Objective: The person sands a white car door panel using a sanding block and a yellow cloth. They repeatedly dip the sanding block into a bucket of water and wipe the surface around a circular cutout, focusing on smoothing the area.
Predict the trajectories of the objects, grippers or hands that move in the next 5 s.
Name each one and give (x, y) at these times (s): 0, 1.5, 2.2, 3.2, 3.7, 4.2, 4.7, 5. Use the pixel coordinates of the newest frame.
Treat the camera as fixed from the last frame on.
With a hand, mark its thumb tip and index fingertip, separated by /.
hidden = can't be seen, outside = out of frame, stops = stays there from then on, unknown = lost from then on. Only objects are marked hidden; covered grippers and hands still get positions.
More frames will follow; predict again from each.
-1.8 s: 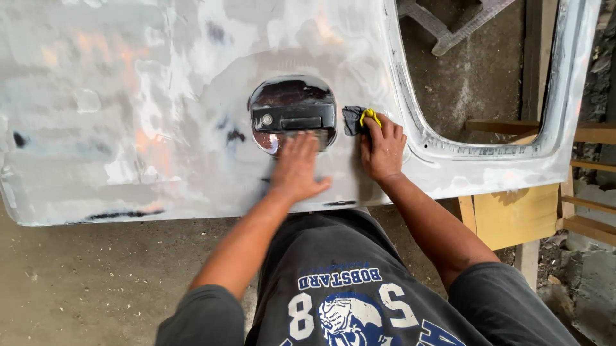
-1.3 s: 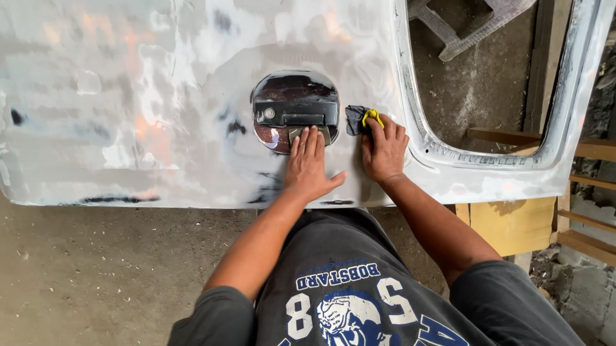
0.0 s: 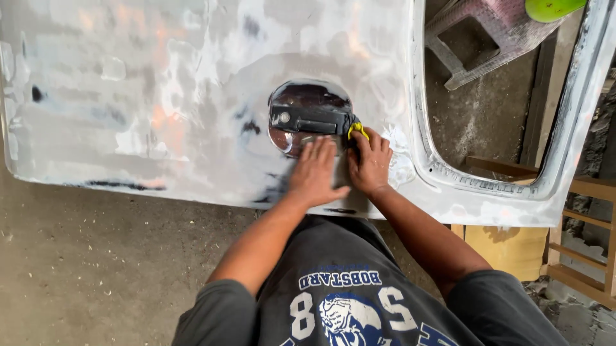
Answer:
gray sanding block: (321, 146) (312, 143) (286, 145) (238, 129) (267, 106) (267, 120) stops
yellow and gray cloth: (357, 131) (355, 131) (355, 133) (287, 132) (306, 137) stops
left hand: (347, 190)/(329, 142) (336, 186)/(320, 142) (316, 182)/(293, 139) (259, 163)/(245, 128) (291, 141)/(281, 103) (289, 156)/(276, 116) (292, 155)/(277, 115) (294, 158)/(279, 117)
right hand: (351, 157)/(353, 135) (349, 155)/(352, 133) (350, 154)/(352, 134) (284, 150)/(290, 132) (305, 156)/(306, 138) stops

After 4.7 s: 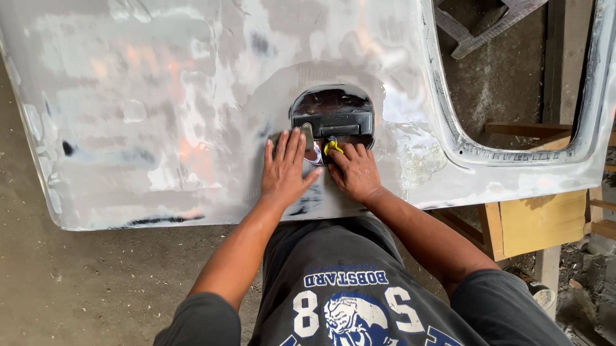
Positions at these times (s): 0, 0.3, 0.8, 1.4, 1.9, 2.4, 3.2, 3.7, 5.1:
gray sanding block: (292, 139) (293, 140) (294, 148) (290, 156) (266, 142) (316, 147) (355, 96) (343, 94) (371, 97)
yellow and gray cloth: (332, 149) (332, 150) (331, 151) (345, 146) (311, 157) (330, 176) (282, 120) (276, 112) (281, 115)
left hand: (319, 170)/(299, 134) (322, 173)/(301, 136) (320, 177)/(302, 140) (301, 181)/(297, 152) (271, 161)/(268, 138) (304, 147)/(313, 136) (289, 129)/(280, 107) (289, 120)/(271, 96) (293, 123)/(277, 99)
right hand: (331, 168)/(329, 151) (333, 169)/(331, 151) (329, 170)/(327, 152) (349, 164)/(346, 147) (312, 177)/(309, 156) (319, 150)/(326, 112) (359, 100)/(358, 86) (350, 99)/(353, 91) (371, 104)/(378, 91)

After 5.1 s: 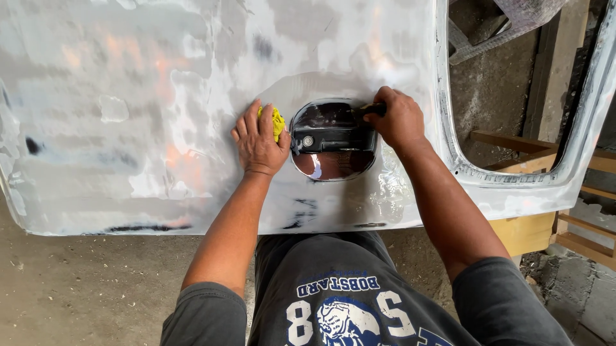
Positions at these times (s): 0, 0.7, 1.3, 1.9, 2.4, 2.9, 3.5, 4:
gray sanding block: (371, 111) (327, 106) (308, 110) (347, 109) (337, 109) (324, 110) (324, 107) (324, 102)
right hand: (370, 118)/(379, 106) (331, 108)/(331, 93) (312, 119)/(309, 100) (341, 115)/(342, 95) (337, 118)/(339, 99) (323, 121)/(327, 98) (311, 117)/(329, 100) (318, 110)/(328, 93)

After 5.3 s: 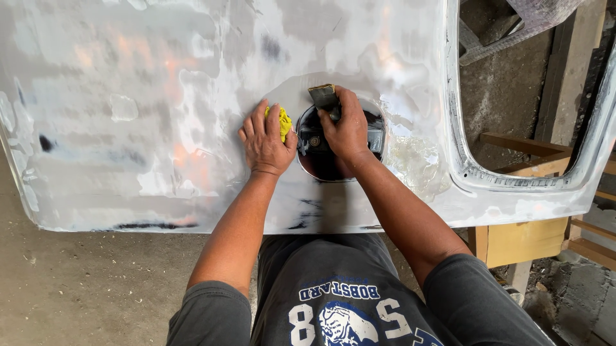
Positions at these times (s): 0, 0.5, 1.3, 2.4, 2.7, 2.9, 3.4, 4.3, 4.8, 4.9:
gray sanding block: (325, 99) (315, 106) (350, 96) (321, 95) (312, 107) (331, 104) (326, 111) (313, 112) (327, 109) (336, 104)
right hand: (322, 113)/(334, 90) (315, 117)/(320, 105) (345, 103)/(348, 80) (328, 102)/(337, 94) (317, 118)/(323, 109) (335, 112)/(335, 100) (333, 121)/(332, 105) (315, 114)/(317, 106) (325, 111)/(325, 103) (333, 105)/(332, 99)

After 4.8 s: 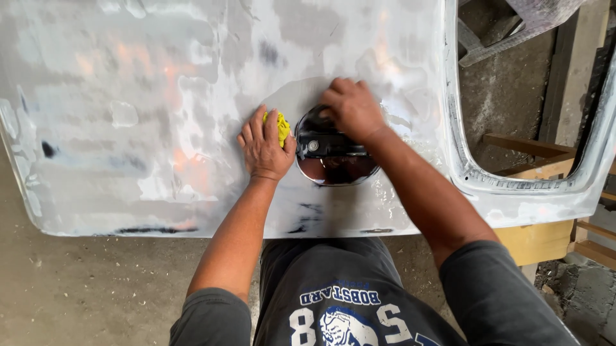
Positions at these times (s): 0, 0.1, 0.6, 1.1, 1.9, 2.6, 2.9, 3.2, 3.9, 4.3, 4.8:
gray sanding block: (327, 111) (336, 107) (323, 113) (309, 118) (315, 120) (315, 124) (318, 118) (327, 110) (331, 113) (385, 124) (390, 129)
yellow and gray cloth: (279, 128) (279, 127) (280, 126) (280, 127) (280, 130) (283, 132) (282, 129) (280, 129) (281, 130) (279, 129) (365, 115)
left hand: (289, 135)/(275, 110) (290, 134)/(275, 109) (291, 133)/(276, 109) (290, 134)/(275, 108) (291, 136)/(276, 112) (293, 138)/(279, 114) (292, 136)/(277, 112) (291, 137)/(276, 113) (292, 138)/(277, 112) (292, 135)/(265, 109) (363, 130)/(367, 110)
right hand: (325, 114)/(325, 106) (333, 108)/(332, 102) (320, 118)/(318, 107) (307, 123)/(303, 117) (314, 125)/(312, 116) (313, 129)/(311, 121) (316, 124)/(313, 114) (324, 113)/(323, 105) (329, 117)/(329, 108) (382, 123)/(393, 118) (383, 128)/(395, 123)

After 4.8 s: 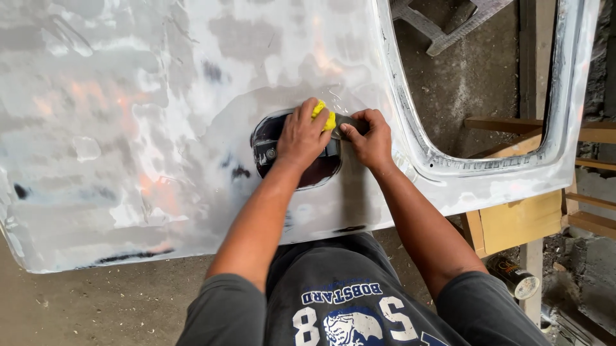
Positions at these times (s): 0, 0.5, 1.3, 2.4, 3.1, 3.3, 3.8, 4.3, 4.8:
gray sanding block: (350, 127) (343, 134) (347, 137) (313, 159) (284, 109) (296, 114) (315, 116) (311, 118) (297, 110)
yellow and gray cloth: (323, 117) (322, 121) (250, 174) (280, 192) stops
left hand: (325, 132)/(325, 112) (318, 132)/(319, 112) (255, 183)/(247, 168) (306, 163)/(307, 149) (284, 119)/(280, 105) (296, 125)/(292, 109) (307, 118)/(302, 113) (308, 127)/(302, 120) (294, 120)/(288, 114)
right hand: (343, 127)/(355, 121) (343, 136)/(350, 127) (347, 142)/(357, 135) (333, 158)/(329, 150) (320, 155)/(337, 126) (319, 154)/(333, 126) (310, 158)/(331, 125) stops

